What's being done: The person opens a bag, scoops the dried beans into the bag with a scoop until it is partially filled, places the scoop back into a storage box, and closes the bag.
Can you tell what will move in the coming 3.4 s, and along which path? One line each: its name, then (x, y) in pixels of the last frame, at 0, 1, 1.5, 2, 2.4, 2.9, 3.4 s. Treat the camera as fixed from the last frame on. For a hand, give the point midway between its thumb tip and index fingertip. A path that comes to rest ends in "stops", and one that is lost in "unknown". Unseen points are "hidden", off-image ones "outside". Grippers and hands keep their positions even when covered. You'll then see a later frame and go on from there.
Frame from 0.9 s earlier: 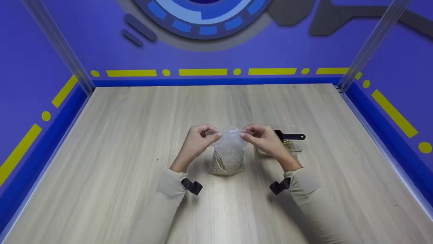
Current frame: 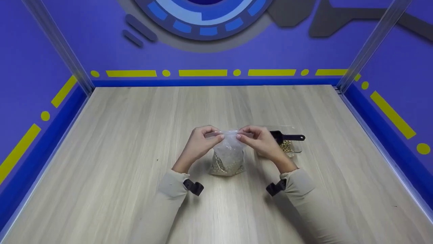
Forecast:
right hand: (240, 139) (237, 140) (236, 140) (230, 141) (233, 140) (235, 137) (243, 137)

